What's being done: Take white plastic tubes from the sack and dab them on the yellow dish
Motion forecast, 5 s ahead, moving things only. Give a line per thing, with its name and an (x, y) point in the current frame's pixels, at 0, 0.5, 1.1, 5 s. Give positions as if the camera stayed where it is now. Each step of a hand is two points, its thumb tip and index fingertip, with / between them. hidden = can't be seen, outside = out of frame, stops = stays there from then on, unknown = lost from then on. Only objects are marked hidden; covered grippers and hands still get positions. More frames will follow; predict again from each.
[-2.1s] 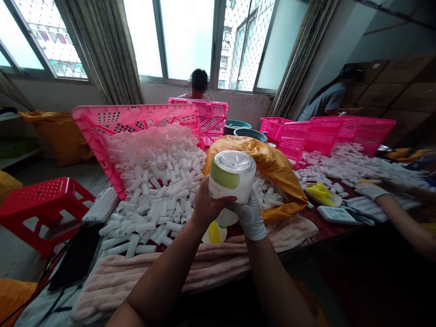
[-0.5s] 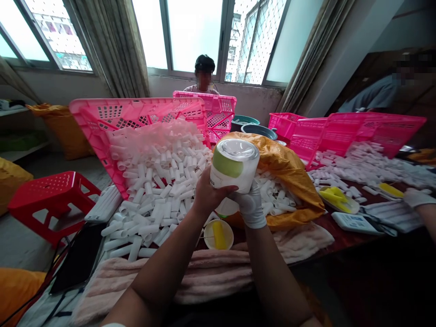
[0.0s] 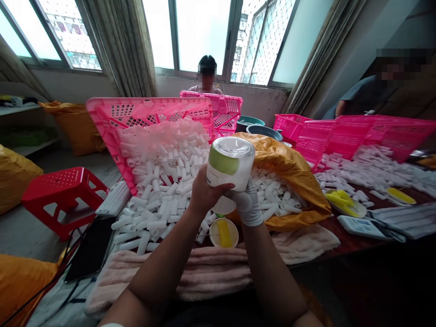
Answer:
white bottle with green cap: (230, 169) (228, 175) (228, 181) hidden
left hand: (233, 184)/(217, 164) (231, 192)/(215, 172) (231, 202)/(215, 180) (195, 273)/(204, 270)

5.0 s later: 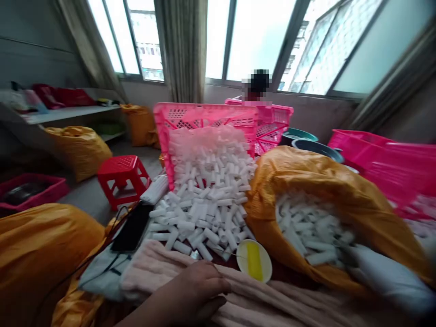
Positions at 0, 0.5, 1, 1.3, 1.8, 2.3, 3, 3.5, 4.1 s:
short white plastic tube: hidden hidden (165, 219) (232, 286) (228, 273) (227, 253) stops
slim white plastic tube: hidden hidden hidden (268, 312) (266, 310) (269, 296) (271, 297) (272, 270) (267, 246)
left hand: (219, 298)/(229, 298) (145, 211)/(151, 207) (170, 222)/(170, 219) (226, 283)/(236, 284) (225, 272)/(232, 269) (229, 255)/(225, 256) (232, 249)/(226, 252) (230, 251)/(228, 253) (228, 251)/(226, 251)

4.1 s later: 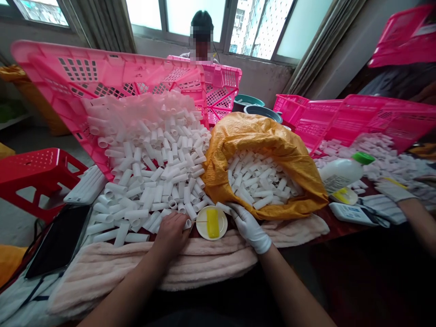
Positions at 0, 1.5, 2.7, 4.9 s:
slim white plastic tube: (224, 208) (217, 207) (217, 213) (282, 202)
left hand: (190, 223)/(189, 224) (187, 225)/(189, 226) (191, 223)/(188, 211) unknown
right hand: (231, 210)/(225, 203) (223, 208)/(219, 204) (228, 209)/(223, 204) (280, 214)/(271, 206)

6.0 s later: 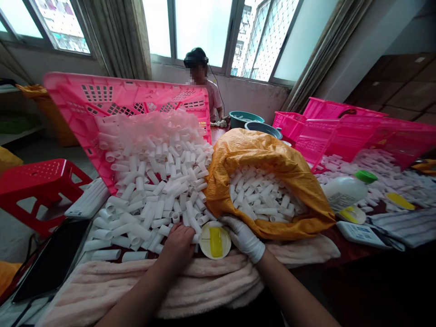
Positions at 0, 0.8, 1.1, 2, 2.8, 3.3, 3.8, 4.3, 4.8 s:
short white plastic tube: (194, 238) (194, 238) (193, 239) (193, 236) (207, 268) (239, 297) hidden hidden hidden
slim white plastic tube: (217, 223) (219, 225) (218, 225) (223, 224) (216, 262) (259, 299) hidden hidden hidden
left hand: (188, 243)/(193, 241) (189, 241)/(192, 243) (188, 241)/(191, 243) (190, 241)/(194, 233) (211, 268)/(204, 269) (204, 268)/(207, 259) (196, 226)/(208, 223) (176, 216)/(180, 209) (184, 215)/(184, 213)
right hand: (222, 225)/(215, 220) (225, 227)/(219, 220) (226, 226)/(220, 221) (232, 226)/(230, 219) (215, 244)/(215, 257) (266, 292)/(261, 287) outside (253, 212)/(251, 210) (260, 224)/(256, 216)

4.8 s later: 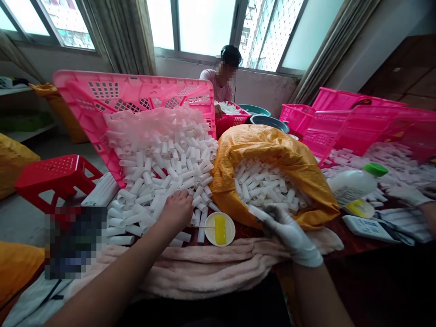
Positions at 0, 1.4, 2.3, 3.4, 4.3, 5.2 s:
short white plastic tube: hidden (203, 226) (202, 226) (214, 254) hidden hidden
slim white plastic tube: (259, 213) (224, 215) (227, 215) (223, 248) hidden hidden
left hand: (190, 206)/(190, 205) (195, 231)/(200, 231) (195, 231)/(200, 231) (222, 260)/(213, 257) (194, 241)/(196, 242) (196, 232)/(201, 231)
right hand: (264, 214)/(261, 207) (231, 216)/(225, 213) (232, 218)/(228, 212) (225, 231)/(223, 243) (321, 289)/(317, 282) (230, 214)/(226, 208)

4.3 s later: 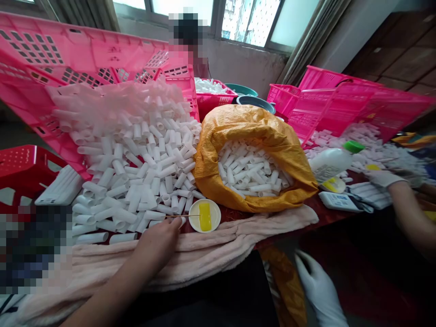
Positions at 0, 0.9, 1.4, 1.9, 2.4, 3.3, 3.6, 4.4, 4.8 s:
short white plastic tube: (178, 221) (184, 217) (185, 216) (184, 217) (184, 216) (185, 215) (189, 233) (197, 251) (235, 259)
slim white plastic tube: hidden (210, 197) (206, 201) (206, 202) (208, 205) (209, 208) (204, 226) (207, 244) (252, 258)
left hand: (176, 230)/(179, 231) (178, 221)/(184, 220) (180, 219)/(184, 219) (181, 219)/(184, 220) (180, 219)/(183, 220) (184, 220)/(187, 213) (191, 236)/(193, 232) (205, 257)/(205, 257) (201, 236)/(203, 219)
right hand: (297, 259)/(294, 253) (214, 200)/(209, 194) (213, 201)/(207, 198) (214, 202)/(208, 199) (214, 207)/(209, 202) (218, 207)/(217, 197) (215, 227)/(209, 220) (207, 231)/(207, 242) (256, 248)/(255, 243)

